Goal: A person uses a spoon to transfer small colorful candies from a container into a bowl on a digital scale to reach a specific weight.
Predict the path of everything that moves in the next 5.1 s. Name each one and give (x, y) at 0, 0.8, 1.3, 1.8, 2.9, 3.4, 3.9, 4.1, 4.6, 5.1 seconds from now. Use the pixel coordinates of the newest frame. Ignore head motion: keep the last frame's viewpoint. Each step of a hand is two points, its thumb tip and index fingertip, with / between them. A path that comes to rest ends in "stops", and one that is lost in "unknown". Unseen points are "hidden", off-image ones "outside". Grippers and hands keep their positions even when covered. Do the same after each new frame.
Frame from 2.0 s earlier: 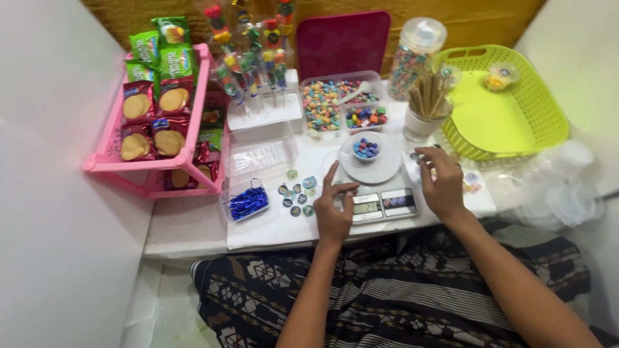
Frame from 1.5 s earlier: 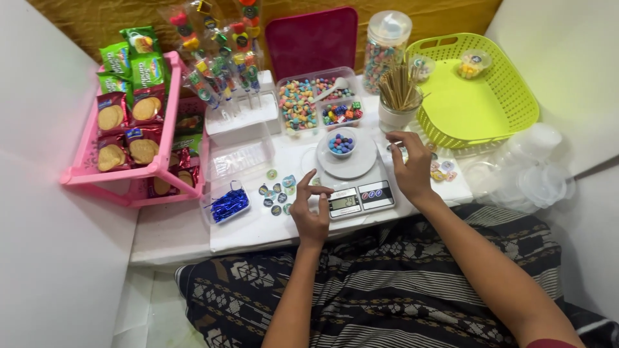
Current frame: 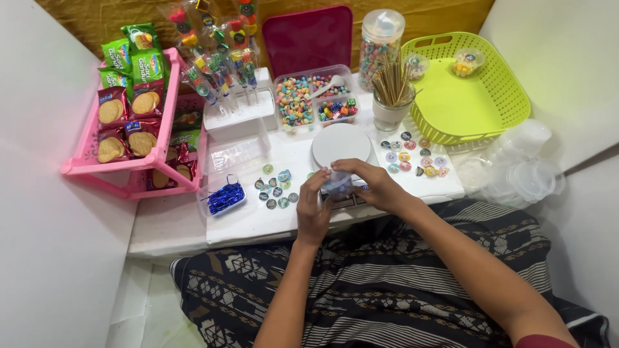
small clear lidded cup of blue and purple candies: (338, 184) (336, 185) (338, 151) (343, 146) (349, 147) stops
round green and blue sticker: (312, 175) (312, 175) (312, 175) (312, 175) hidden (310, 177) (326, 157) (341, 149) (349, 145) (346, 144)
left hand: (339, 192)/(331, 175) (335, 192)/(329, 171) (328, 189)/(327, 190) (283, 192)/(290, 173) (310, 185)/(313, 173) (305, 177)/(305, 177) (324, 160)/(323, 158) (337, 152)/(335, 152) (344, 153)/(342, 151) (340, 150)/(339, 148)
right hand: (343, 190)/(334, 167) (343, 189)/(334, 170) (354, 163)/(347, 144) (343, 168)/(348, 138) (352, 164)/(359, 134) (353, 165)/(353, 142) (354, 165)/(353, 153) (353, 167)/(352, 155) (353, 166)/(350, 152) (356, 165)/(349, 150)

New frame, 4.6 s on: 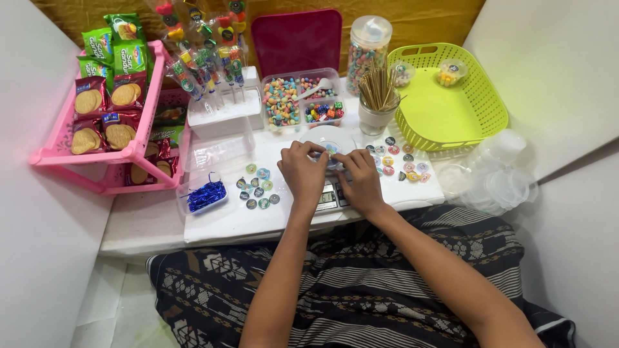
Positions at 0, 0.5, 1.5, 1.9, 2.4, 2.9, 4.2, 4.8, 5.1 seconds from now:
small clear lidded cup of blue and purple candies: (333, 156) (329, 153) (329, 154) (330, 156) (330, 159) (329, 160) (331, 164) (332, 160) (353, 143)
round green and blue sticker: (331, 149) (328, 148) (328, 150) (329, 152) (328, 155) hidden hidden (330, 156) (352, 139)
left hand: (325, 156)/(324, 154) (321, 153)/(320, 151) (322, 153)/(321, 148) (305, 164)/(306, 180) (329, 188)/(321, 158) (342, 182)/(327, 155) (342, 184)/(325, 155) (336, 188)/(318, 153) (334, 188)/(317, 154)
right hand: (334, 169)/(331, 156) (337, 169)/(331, 153) (337, 170)/(328, 154) (333, 169)/(332, 155) (327, 172)/(332, 159) (326, 175)/(331, 164) (328, 174)/(329, 155) (331, 173)/(336, 157) (352, 155)/(362, 146)

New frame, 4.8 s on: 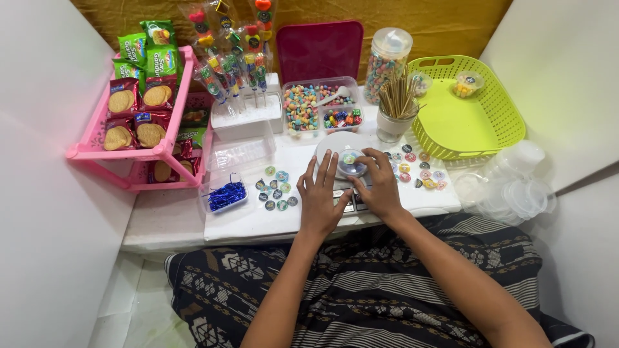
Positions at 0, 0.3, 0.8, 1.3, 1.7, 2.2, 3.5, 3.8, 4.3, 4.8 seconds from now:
small clear lidded cup of blue and purple candies: (351, 162) (374, 145) (449, 115) (433, 126) (432, 121) (423, 104) stops
round green and blue sticker: (349, 159) (373, 142) (449, 110) (432, 122) (431, 118) (423, 101) stops
small clear cup with open hinged lid: hidden hidden hidden hidden hidden (530, 152) hidden (529, 145) (564, 111) (375, 141)
left hand: (354, 190)/(337, 156) (352, 189)/(336, 157) (351, 188)/(340, 162) (350, 189)/(340, 164) (351, 189)/(341, 165) (347, 190)/(337, 166) (349, 190)/(339, 166) (349, 190)/(339, 167) (349, 189)/(339, 167) (348, 190)/(324, 159)
right hand: (348, 175)/(354, 160) (371, 158)/(381, 149) (439, 125)/(459, 120) (434, 139)/(438, 129) (438, 130)/(435, 131) (427, 121)/(426, 116) (506, 146)/(536, 134) (509, 152)/(539, 135) (533, 113)/(578, 90) (370, 153)/(385, 142)

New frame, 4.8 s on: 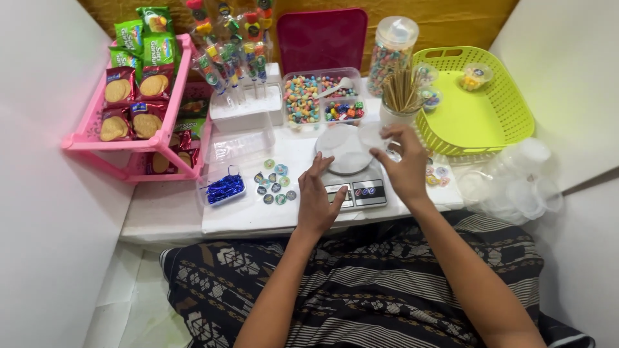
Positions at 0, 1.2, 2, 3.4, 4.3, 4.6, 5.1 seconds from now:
small metal spoon: (336, 88) hidden hidden (347, 72) (347, 75) (342, 72) (347, 74)
small clear cup with open hinged lid: (373, 137) (342, 153) stops
left hand: (346, 187)/(322, 155) (322, 179)/(303, 149) stops
right hand: (369, 150)/(384, 138) (321, 103)/(317, 101) (342, 55)/(338, 51) (354, 65)/(349, 68) (353, 67)/(352, 71) (348, 64)/(346, 68) (356, 64)/(353, 67)

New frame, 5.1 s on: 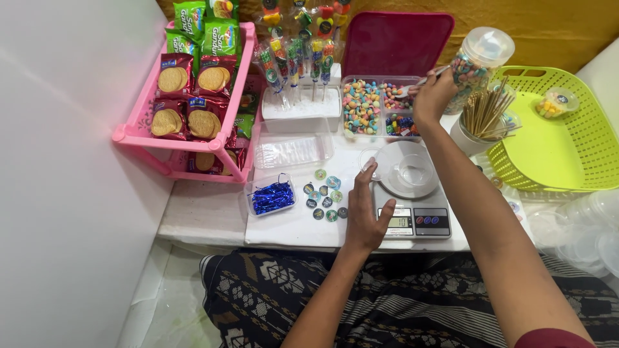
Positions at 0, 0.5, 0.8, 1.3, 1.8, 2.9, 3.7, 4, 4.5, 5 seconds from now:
small metal spoon: (424, 82) (420, 75) (418, 68) (411, 53) (412, 79) (426, 89) (447, 177) (448, 175) (444, 174) (446, 170)
right hand: (433, 72)/(429, 75) (431, 62)/(424, 67) (426, 58)/(418, 63) (411, 52)/(404, 57) (422, 64)/(417, 68) (446, 89)/(440, 87) (466, 171)/(453, 172) (467, 169)/(451, 172) (455, 168)/(442, 171) (466, 161)/(450, 164)

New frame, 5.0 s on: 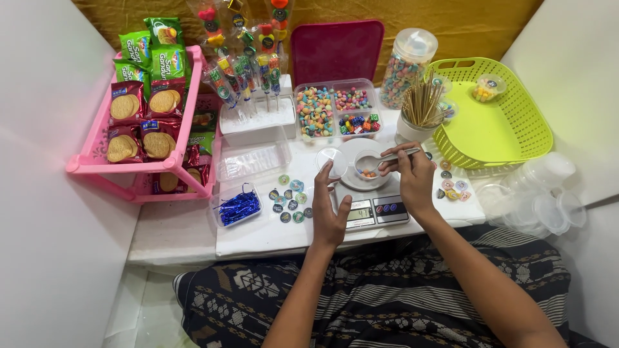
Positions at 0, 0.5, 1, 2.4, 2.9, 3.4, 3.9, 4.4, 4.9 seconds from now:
small metal spoon: (389, 158) (388, 158) (382, 162) (379, 85) (358, 79) (356, 86) stops
right hand: (404, 148)/(392, 152) (396, 148)/(388, 154) (386, 154)/(379, 160) (394, 74)/(387, 74) (360, 65)/(359, 70) (360, 72)/(358, 75) (362, 69)/(359, 73) (364, 81)/(364, 83) (364, 80)/(365, 81)

